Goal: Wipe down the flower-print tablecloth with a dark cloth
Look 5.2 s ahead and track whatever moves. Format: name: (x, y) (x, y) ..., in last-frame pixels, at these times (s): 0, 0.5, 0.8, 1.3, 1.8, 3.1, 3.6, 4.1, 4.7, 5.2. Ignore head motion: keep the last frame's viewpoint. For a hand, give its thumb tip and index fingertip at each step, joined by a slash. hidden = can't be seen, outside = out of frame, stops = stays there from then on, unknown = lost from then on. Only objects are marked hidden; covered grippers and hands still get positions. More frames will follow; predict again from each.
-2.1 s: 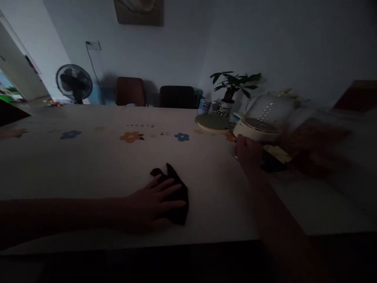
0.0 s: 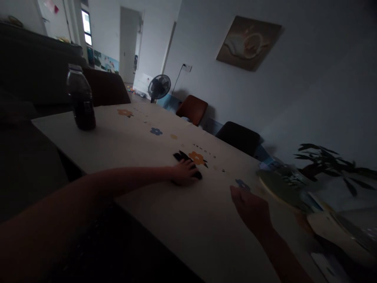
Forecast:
dark wiping cloth: (187, 166) (216, 209) (207, 202) (144, 129) (122, 118) (224, 154) (148, 120) (145, 126) (184, 149) (221, 171)
left hand: (197, 181)/(197, 171) (207, 197)/(214, 201) (153, 146)/(159, 149) (139, 126)/(146, 127) (132, 119)/(139, 118) (141, 133)/(141, 133) (136, 124)/(137, 124) (127, 116)/(126, 115) (126, 118)/(126, 118) (135, 129)/(133, 128)
right hand: (231, 188)/(236, 201) (222, 210)/(222, 197) (197, 205)/(203, 186) (136, 138)/(139, 129) (118, 117)/(123, 113) (213, 143)/(221, 147) (139, 118)/(147, 117) (136, 128)/(144, 126) unknown

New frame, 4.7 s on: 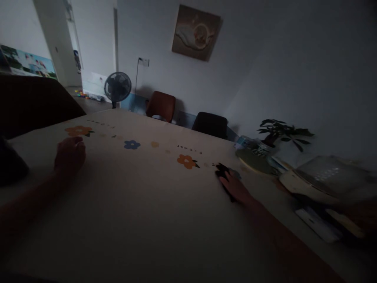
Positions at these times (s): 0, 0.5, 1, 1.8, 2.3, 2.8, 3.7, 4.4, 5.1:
dark wiping cloth: (169, 156) (210, 166) (135, 141) (172, 143) (197, 160) (231, 183) (92, 146) (216, 239) (184, 230)
left hand: (82, 142)/(82, 140) (101, 151)/(98, 150) (99, 153)/(98, 150) unknown

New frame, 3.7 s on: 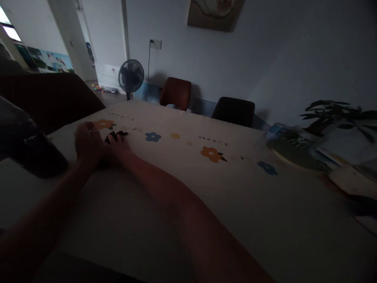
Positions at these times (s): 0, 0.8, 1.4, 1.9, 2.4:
dark wiping cloth: (115, 140) (254, 244) (217, 231) (79, 202) (112, 215)
right hand: (99, 155)/(101, 144) (259, 269)/(254, 235) (216, 262)/(206, 222) (52, 228)/(71, 192) (113, 235)/(109, 210)

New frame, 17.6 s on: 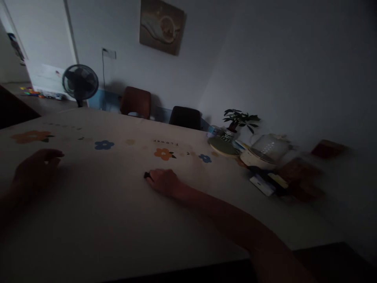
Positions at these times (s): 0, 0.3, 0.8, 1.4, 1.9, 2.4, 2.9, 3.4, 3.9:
dark wiping cloth: (150, 176) (129, 161) (113, 146) (149, 132) (165, 151) (174, 178) (152, 143) (151, 138) (148, 181)
left hand: (57, 156)/(60, 156) (60, 156)/(63, 154) (66, 157)/(71, 156) (66, 157)/(71, 157) (63, 159)/(69, 157) (65, 160)/(70, 158) (68, 160)/(74, 158) (66, 159)/(72, 157) (65, 159)/(70, 157)
right hand: (146, 178)/(151, 178) (121, 169)/(119, 161) (102, 145)/(107, 148) (143, 130)/(147, 128) (163, 153)/(161, 149) (171, 177)/(169, 174) (148, 143)/(151, 147) (149, 138)/(150, 137) (148, 193)/(137, 180)

